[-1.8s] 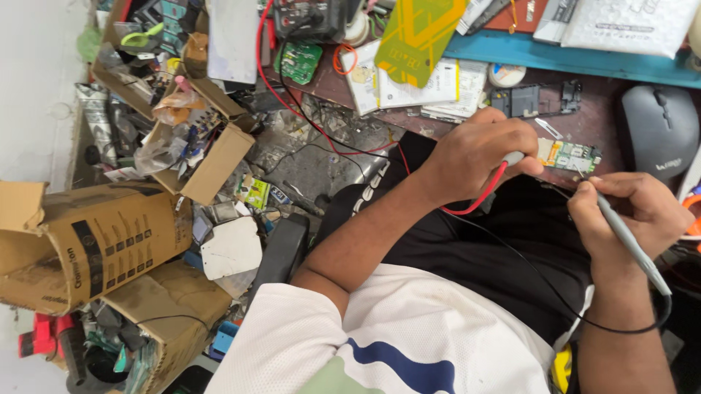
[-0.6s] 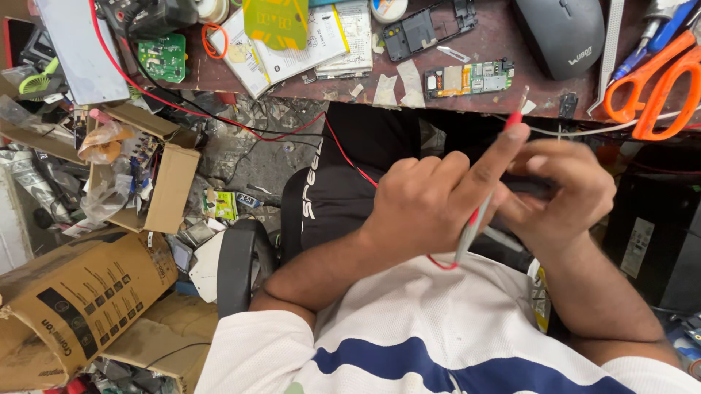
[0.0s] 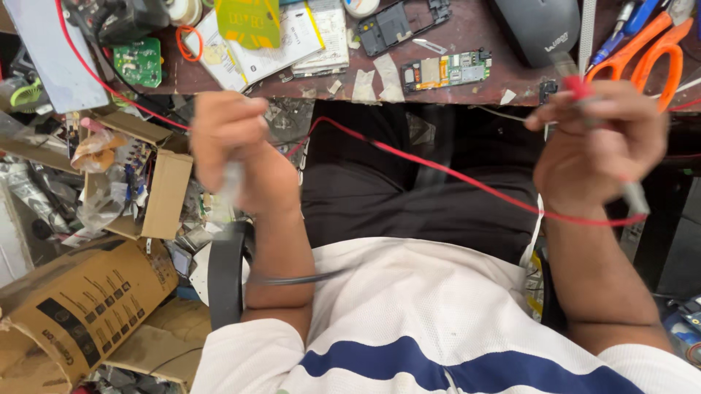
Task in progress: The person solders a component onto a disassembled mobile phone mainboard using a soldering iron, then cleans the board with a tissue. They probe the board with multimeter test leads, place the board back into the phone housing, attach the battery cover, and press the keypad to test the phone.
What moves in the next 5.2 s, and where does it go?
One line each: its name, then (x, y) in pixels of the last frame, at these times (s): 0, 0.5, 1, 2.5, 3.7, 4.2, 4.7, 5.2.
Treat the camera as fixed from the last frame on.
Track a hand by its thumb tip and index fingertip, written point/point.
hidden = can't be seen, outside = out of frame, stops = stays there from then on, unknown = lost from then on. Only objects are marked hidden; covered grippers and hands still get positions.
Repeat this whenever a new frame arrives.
grey multimeter probe with red lead: (605, 148) (527, 148) (525, 153) (528, 144) (531, 149) (531, 150) (531, 150) (536, 141)
grey multimeter probe with black lead: (231, 186) (341, 126) (365, 125) (391, 114) (379, 94) (387, 99) (394, 108) (404, 100)
left hand: (264, 113)/(266, 95) (392, 109)/(385, 77) (419, 104)/(411, 79) (431, 96)/(415, 77) (426, 88)/(416, 76) (430, 90)/(418, 77) (434, 89)/(418, 78) (439, 82)/(419, 68)
right hand: (599, 128)/(601, 102) (479, 101)/(496, 97) (481, 105)/(495, 104) (485, 105)/(499, 101) (487, 100)/(501, 102) stops

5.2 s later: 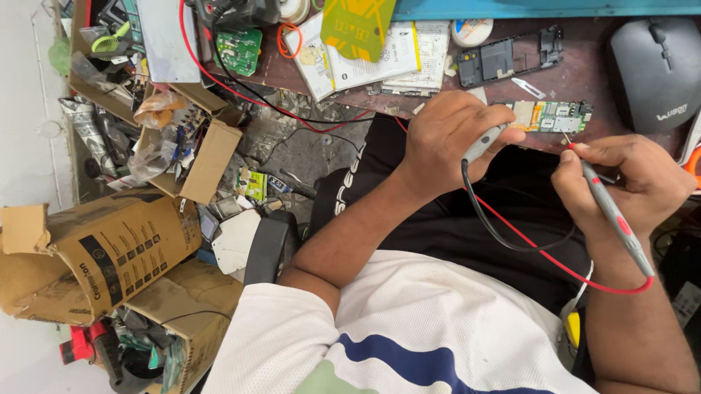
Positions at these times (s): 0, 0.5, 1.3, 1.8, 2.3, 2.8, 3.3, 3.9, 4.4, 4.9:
grey multimeter probe with red lead: (611, 210) (611, 213) (616, 215) (616, 213) (620, 216) (627, 212) (634, 207) (626, 222) (526, 265) (414, 274)
grey multimeter probe with black lead: (484, 142) (475, 140) (478, 145) (479, 145) (460, 142) (466, 167) (494, 168) (449, 187) (484, 335) (425, 280)
left hand: (526, 133)/(509, 115) (515, 137)/(501, 123) (514, 135)/(500, 122) (515, 136)/(501, 122) (499, 141)/(493, 118) (470, 149)/(469, 112) (472, 163)/(471, 125) (454, 147)/(454, 121) (533, 275)/(529, 212) (390, 256)/(393, 251)
right hand: (568, 153)/(585, 159) (563, 155)/(582, 159) (563, 156)/(581, 164) (563, 155)/(581, 163) (562, 161)/(580, 166) (558, 161)/(579, 165) (557, 159)/(578, 163) (557, 160)/(577, 157) (489, 208)/(501, 205) (495, 180)/(502, 173)

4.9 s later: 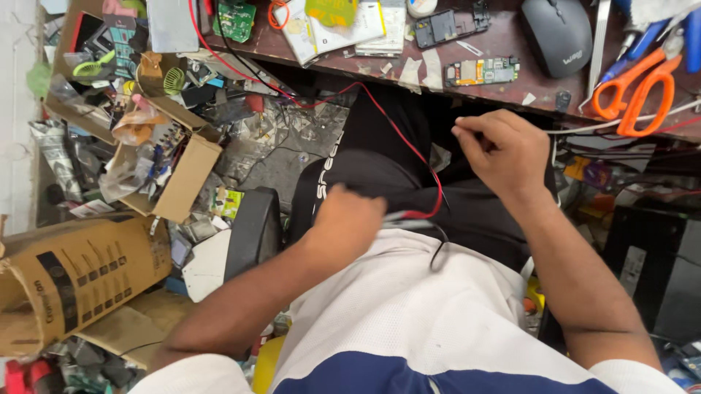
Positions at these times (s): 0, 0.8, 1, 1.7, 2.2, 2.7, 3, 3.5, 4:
grey multimeter probe with red lead: (392, 217) (340, 232) stops
grey multimeter probe with black lead: (403, 224) (330, 216) (330, 216) hidden hidden hidden hidden hidden hidden
phone mainboard with small screen: (482, 72) (485, 100) (485, 105) (467, 185) (441, 189) (430, 191) (433, 184) (438, 174) (431, 171)
black phone back housing: (451, 25) (455, 22) (452, 24) (420, 165) (417, 165) (422, 177) (422, 172) (427, 164) (428, 160)
left hand: (370, 221)/(372, 217) (447, 51)/(431, 21) (445, 50)/(429, 24) (422, 178)/(435, 157) (417, 195)/(436, 152) (419, 206)/(437, 166) (423, 201)/(442, 161) (423, 178)/(442, 156) (422, 177)/(439, 152)
right hand: (454, 128)/(460, 120) (492, 104)/(488, 99) (499, 103)/(501, 97) (480, 188)/(481, 184) (454, 191)/(453, 186) (437, 191)/(438, 186) (441, 189)/(443, 175) (435, 179)/(447, 160) (465, 179)/(465, 157)

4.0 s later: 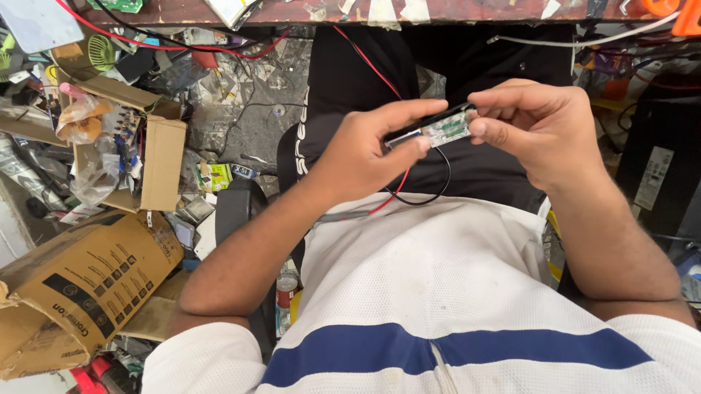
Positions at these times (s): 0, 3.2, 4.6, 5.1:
phone mainboard with small screen: (435, 130) (416, 123) (376, 110) (388, 101)
black phone back housing: (429, 119) (412, 126) (374, 84) (386, 72)
left hand: (425, 140)/(441, 103) (415, 105)/(425, 105) (351, 69)/(407, 70) (396, 127)/(414, 45)
right hand: (476, 126)/(473, 99) outside (420, 52)/(415, 67) unknown

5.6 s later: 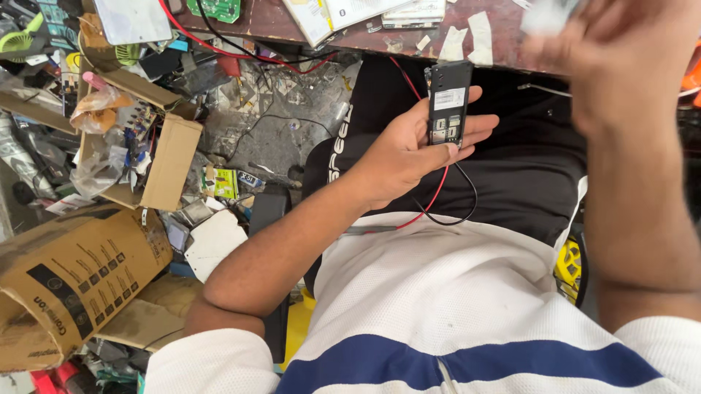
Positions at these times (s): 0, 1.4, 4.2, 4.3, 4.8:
phone mainboard with small screen: (446, 128) hidden hidden hidden (454, 116)
black phone back housing: (448, 105) (452, 129) (444, 114) (444, 115) (452, 119)
black and white phone battery: (547, 17) (451, 143) (437, 127) (439, 127) hidden
left hand: (455, 151)/(474, 91) (442, 174)/(462, 121) (436, 153)/(466, 106) (436, 154)/(466, 106) (443, 136)/(448, 98)
right hand: (541, 16)/outside (460, 138)/(467, 119) unknown

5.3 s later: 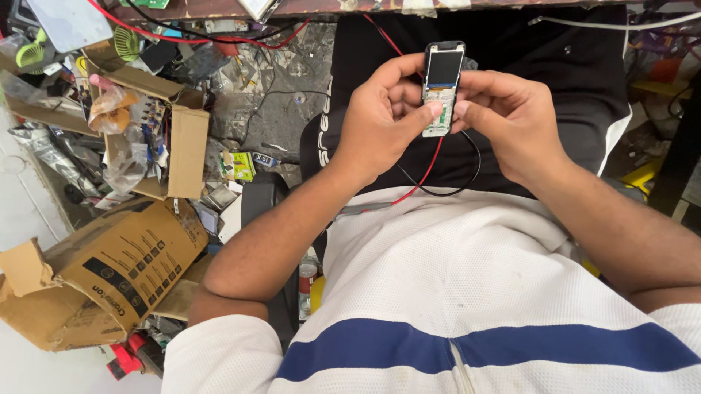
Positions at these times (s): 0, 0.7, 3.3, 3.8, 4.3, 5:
phone mainboard with small screen: (441, 90) (448, 96) (451, 98) (445, 90) (434, 68) (423, 45)
black phone back housing: (441, 90) (448, 96) (451, 98) (445, 90) (434, 68) (421, 45)
left hand: (437, 108)/(433, 60) (444, 114)/(439, 62) (444, 115)/(444, 71) (442, 106)/(439, 63) (434, 88)/(423, 42) (423, 73)/(403, 16)
right hand: (459, 106)/(452, 80) (461, 115)/(454, 95) outside unknown

